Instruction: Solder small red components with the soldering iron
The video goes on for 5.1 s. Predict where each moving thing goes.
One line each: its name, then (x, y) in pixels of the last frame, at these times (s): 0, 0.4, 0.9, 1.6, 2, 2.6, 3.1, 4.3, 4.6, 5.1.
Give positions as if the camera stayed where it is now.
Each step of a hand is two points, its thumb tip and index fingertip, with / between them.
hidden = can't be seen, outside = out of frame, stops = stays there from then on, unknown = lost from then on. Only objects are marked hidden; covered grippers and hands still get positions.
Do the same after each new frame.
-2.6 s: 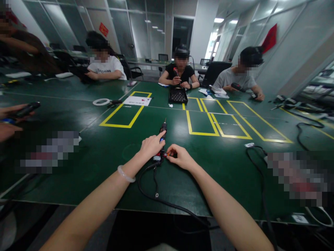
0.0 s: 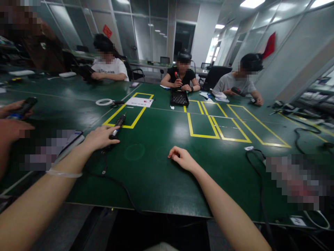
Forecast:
small red component: hidden (169, 157) (170, 154) (171, 149) (173, 149) (173, 149) (172, 148) stops
right hand: (174, 156)/(170, 157) (174, 157)/(169, 158) (172, 156)/(169, 156) (172, 151)/(174, 150) (175, 146)/(176, 149) (175, 148)/(176, 146) (175, 148)/(174, 147) (174, 150)/(174, 147) stops

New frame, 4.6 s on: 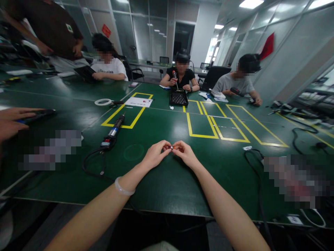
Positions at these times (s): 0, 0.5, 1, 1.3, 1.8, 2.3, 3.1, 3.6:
black and blue corded soldering tool: (113, 132) (113, 132) (121, 134) (125, 135) (161, 141) stops
small red component: (172, 147) (170, 148) (168, 150) (167, 151) (168, 157) (167, 156) (168, 154) hidden
left hand: (171, 150)/(172, 148) (136, 127)/(133, 127) unknown
right hand: (173, 151)/(173, 147) (172, 151)/(173, 148) (171, 152)/(171, 149) (169, 153)/(170, 151) (170, 159)/(170, 156) (169, 158)/(169, 156) (169, 157)/(166, 156) (173, 155)/(166, 154)

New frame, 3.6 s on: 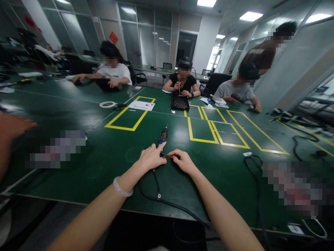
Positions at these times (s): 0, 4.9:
black and blue corded soldering tool: (161, 143) (115, 131)
left hand: (165, 160)/(165, 142) (114, 128)/(114, 123)

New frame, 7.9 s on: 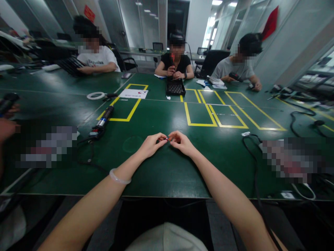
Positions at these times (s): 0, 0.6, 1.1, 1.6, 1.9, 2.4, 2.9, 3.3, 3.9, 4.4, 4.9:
black and blue corded soldering tool: (102, 122) (102, 122) (106, 115) (116, 121) (120, 125) (164, 132) (165, 132) (165, 133) (164, 133) (164, 133) (165, 130)
left hand: (167, 141)/(168, 140) (166, 139)/(164, 147) (118, 121)/(116, 119) unknown

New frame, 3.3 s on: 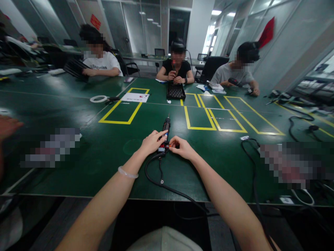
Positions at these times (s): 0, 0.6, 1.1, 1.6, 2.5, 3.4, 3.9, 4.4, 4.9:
black and blue corded soldering tool: (164, 136) (164, 136) (164, 136) (165, 133) (116, 122) (114, 124) stops
small red component: (168, 146) (166, 147) hidden hidden hidden hidden (170, 143) (170, 141) (171, 139)
left hand: (166, 137)/(167, 131) (166, 139)/(167, 131) (170, 144)/(167, 130) (167, 146)/(167, 133) (119, 130)/(117, 121) (115, 131)/(112, 130) (169, 138)/(171, 135) (170, 143)/(170, 136) (169, 142)/(172, 138)
right hand: (170, 149)/(170, 146) (168, 149)/(169, 147) (169, 148)/(171, 146) (171, 149)/(169, 143) (171, 147)/(169, 145) (171, 147)/(169, 146) (173, 145)/(171, 144) (172, 146)/(168, 141) (172, 141)/(172, 143)

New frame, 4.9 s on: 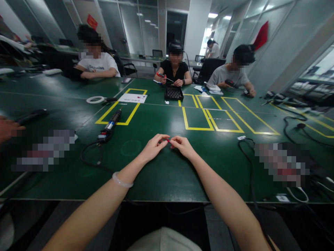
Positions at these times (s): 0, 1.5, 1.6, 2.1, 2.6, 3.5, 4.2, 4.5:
black and blue corded soldering tool: (110, 126) (110, 126) (110, 126) (110, 126) (115, 127) (168, 133) stops
left hand: (167, 143)/(170, 138) (166, 142)/(166, 142) (167, 143)/(166, 142) (131, 131)/(127, 122) (116, 140)/(113, 128) (167, 149)/(165, 135) (169, 148)/(166, 135) (170, 146)/(165, 134)

